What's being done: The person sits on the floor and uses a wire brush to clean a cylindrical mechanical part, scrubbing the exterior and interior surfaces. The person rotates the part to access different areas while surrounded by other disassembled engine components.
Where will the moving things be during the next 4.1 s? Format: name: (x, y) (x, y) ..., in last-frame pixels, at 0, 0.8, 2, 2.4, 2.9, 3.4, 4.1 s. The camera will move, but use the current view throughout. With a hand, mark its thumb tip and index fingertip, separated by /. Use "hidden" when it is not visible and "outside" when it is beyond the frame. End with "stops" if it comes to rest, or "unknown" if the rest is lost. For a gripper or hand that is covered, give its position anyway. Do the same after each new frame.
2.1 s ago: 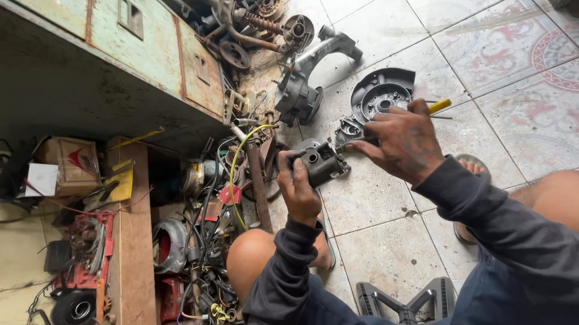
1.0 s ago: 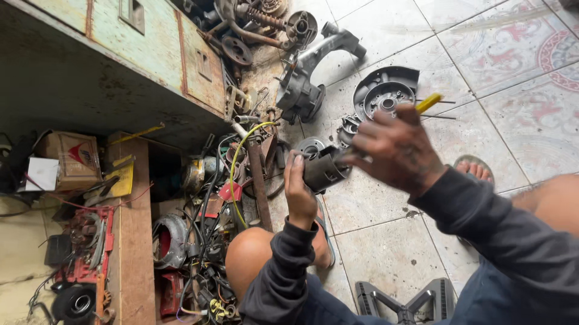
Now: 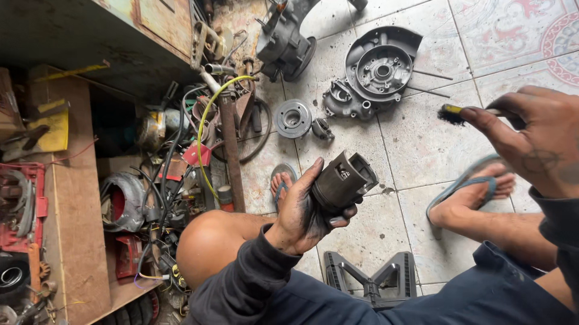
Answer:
dark cylindrical metal piston: (343, 182) (360, 177) (355, 198) (354, 204) (360, 198) (365, 185) (324, 140)
yellow-handled wire brush: (502, 115) (501, 127) (412, 192) (413, 191) (417, 185) (483, 115) (390, 187)
left hand: (318, 160)/(357, 177) (341, 159)/(358, 165) (358, 172)/(363, 182) (354, 170)/(349, 189) (356, 159)/(365, 194) (349, 148)/(352, 172) (299, 134)/(304, 129)
right hand: (466, 108)/(487, 120) (456, 126)/(473, 125) (380, 210)/(395, 197) (419, 193)/(392, 196) (427, 181)/(389, 174) (481, 124)/(464, 97) (401, 207)/(380, 175)

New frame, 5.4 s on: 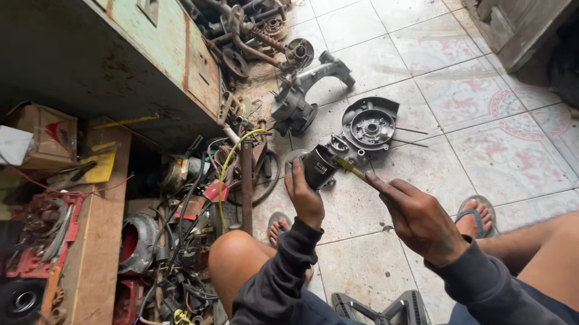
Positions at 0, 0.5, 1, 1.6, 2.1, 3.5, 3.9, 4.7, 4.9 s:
dark cylindrical metal piston: (318, 167) (319, 173) (309, 173) (300, 183) (310, 176) (316, 186) (319, 180) (306, 174) (317, 171)
yellow-handled wire brush: (372, 182) (354, 179) (347, 187) (348, 214) (351, 201) (348, 192) (350, 196) (338, 201) (348, 205)
left hand: (300, 165)/(300, 159) (302, 182)/(297, 166) (289, 189)/(286, 166) (273, 167)/(291, 158) (282, 168)/(289, 166) (289, 174)/(305, 172) (292, 169)/(300, 161) (283, 161)/(290, 153) (295, 157)/(300, 160)
right hand: (385, 196)/(370, 188) (354, 184)/(344, 173) (354, 201)/(345, 179) (356, 226)/(341, 203) (362, 222)/(346, 195) (360, 213)/(345, 183) (360, 219)/(347, 190) (351, 223)/(336, 198) (357, 226)/(346, 198)

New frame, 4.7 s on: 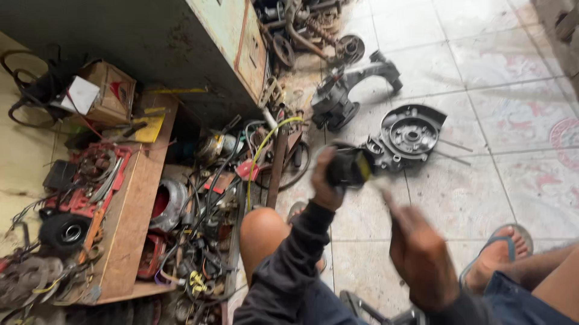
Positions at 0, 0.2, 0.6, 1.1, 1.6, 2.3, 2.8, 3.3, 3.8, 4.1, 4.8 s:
dark cylindrical metal piston: (349, 167) (361, 166) (365, 175) (372, 176) (333, 149) (379, 165) (378, 162) (369, 152) (369, 150) (380, 161) (370, 152)
yellow-handled wire brush: (385, 197) (394, 202) (403, 191) (410, 195) (458, 211) (411, 192) (411, 196) (407, 198) (411, 199) (421, 187) (413, 199)
left hand: (329, 151)/(337, 145) (342, 149)/(346, 153) (346, 159)/(358, 152) (351, 161)/(361, 153) (312, 134)/(328, 130) (354, 146)/(371, 144) (353, 146)/(364, 140) (342, 139)/(360, 133) (341, 136)/(360, 133) (351, 148)/(365, 137) (340, 138)/(356, 135)
right hand: (394, 221)/(385, 193) (400, 225)/(394, 195) (407, 211)/(400, 181) (415, 216)/(410, 186) (461, 237)/(459, 204) (410, 213)/(415, 186) (412, 216)/(410, 191) (412, 220)/(409, 193) (414, 223)/(415, 194) (422, 212)/(423, 182) (419, 224)/(415, 195)

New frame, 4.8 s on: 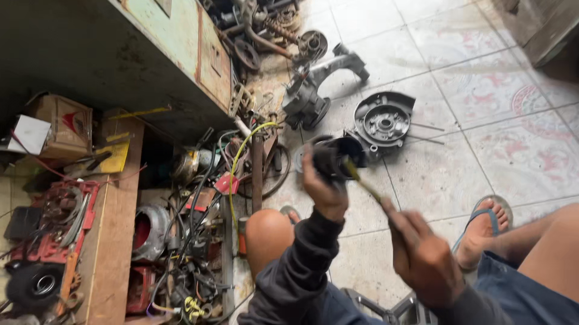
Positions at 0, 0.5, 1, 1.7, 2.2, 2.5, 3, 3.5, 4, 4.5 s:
dark cylindrical metal piston: (337, 158) (328, 160) (319, 160) (327, 167) (351, 171) (349, 178) (336, 176) (354, 178) (352, 168) (354, 165)
yellow-handled wire brush: (385, 203) (385, 211) (417, 225) (408, 225) (389, 189) (391, 199) (380, 208) (391, 197) (390, 188) (392, 188)
left hand: (305, 148)/(321, 143) (297, 151)/(313, 145) (288, 152)/(304, 140) (304, 154)/(318, 144) (321, 167)/(322, 153) (313, 164)/(331, 158) (300, 168)/(317, 157) (316, 167)/(331, 154) (317, 158)/(333, 147) (318, 156)/(335, 144)
right hand: (394, 228)/(385, 199) (394, 233)/(386, 205) (427, 252)/(417, 222) (414, 245)/(415, 222) (396, 210)/(390, 184) (402, 222)/(392, 194) (394, 232)/(382, 204) (405, 222)/(394, 193) (404, 211)/(392, 184) (409, 215)/(398, 187)

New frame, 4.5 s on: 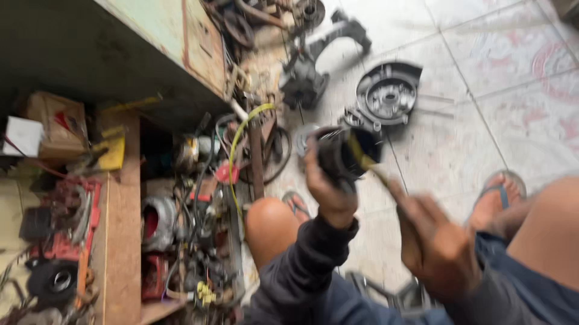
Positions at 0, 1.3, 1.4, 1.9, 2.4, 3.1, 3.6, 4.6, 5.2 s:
dark cylindrical metal piston: (348, 153) (338, 158) (338, 166) (344, 173) (345, 172) (340, 181) (345, 176) (347, 169) (352, 170)
yellow-handled wire brush: (387, 182) (499, 71) (489, 79) (400, 131) (382, 146) (387, 127) (400, 110) (399, 125) (408, 109)
left hand: (308, 145)/(327, 131) (312, 135)/(339, 140) (312, 135)/(346, 150) (333, 151)/(353, 165) (331, 147)/(354, 158) (335, 164)/(358, 172) (340, 166)/(365, 183) (337, 158)/(360, 172) (332, 152)/(348, 161)
right hand: (406, 212)/(394, 181) (495, 71)/(470, 84) (482, 62)/(464, 77) (408, 111)/(416, 125) (391, 129)/(393, 139) (388, 102)/(403, 114) (404, 90)/(415, 104) (403, 107)/(416, 115) (406, 93)/(419, 105)

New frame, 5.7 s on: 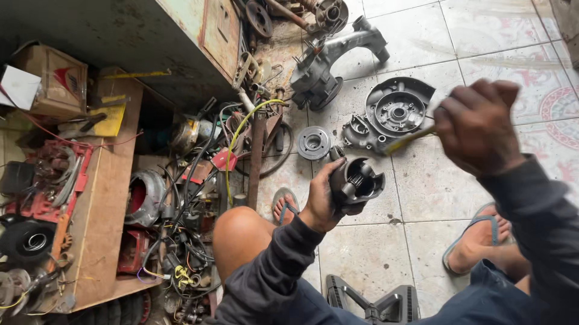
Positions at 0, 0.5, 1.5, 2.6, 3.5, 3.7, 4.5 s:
dark cylindrical metal piston: (356, 182) (355, 184) (353, 190) (368, 195) (350, 187) (340, 179) (377, 205)
yellow-handled wire brush: (436, 128) (434, 132) (417, 167) (440, 153) (450, 125) (489, 112) (425, 188)
left hand: (343, 159)/(360, 172) (342, 156)/(352, 172) (331, 163)/(344, 173) (358, 167)/(354, 186) (330, 160)/(340, 180) (318, 156)/(343, 154) (390, 229)/(388, 193)
right hand: (439, 107)/(449, 123) (438, 115)/(443, 130) (423, 145)/(427, 159) (429, 136)/(449, 149) (460, 111)/(465, 122) (502, 99)/(500, 124) (427, 196)/(429, 192)

